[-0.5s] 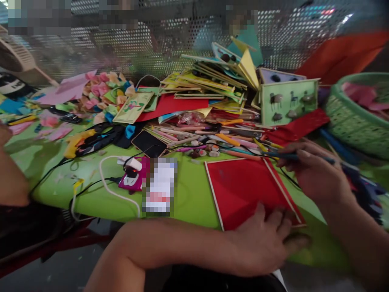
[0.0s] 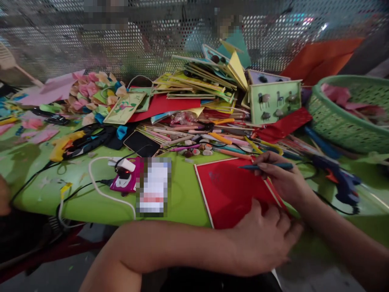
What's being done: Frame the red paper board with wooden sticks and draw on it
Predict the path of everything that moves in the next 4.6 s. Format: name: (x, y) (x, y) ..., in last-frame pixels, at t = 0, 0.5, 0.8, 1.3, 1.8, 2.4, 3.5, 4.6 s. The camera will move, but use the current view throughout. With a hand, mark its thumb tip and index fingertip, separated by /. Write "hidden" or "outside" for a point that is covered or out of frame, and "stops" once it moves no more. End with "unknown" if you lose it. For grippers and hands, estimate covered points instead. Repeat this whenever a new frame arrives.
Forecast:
left hand: (293, 251)/(297, 222) (291, 249)/(289, 217) (291, 251)/(289, 219) (288, 246)/(289, 217) stops
right hand: (257, 164)/(257, 165) (249, 165)/(254, 168) stops

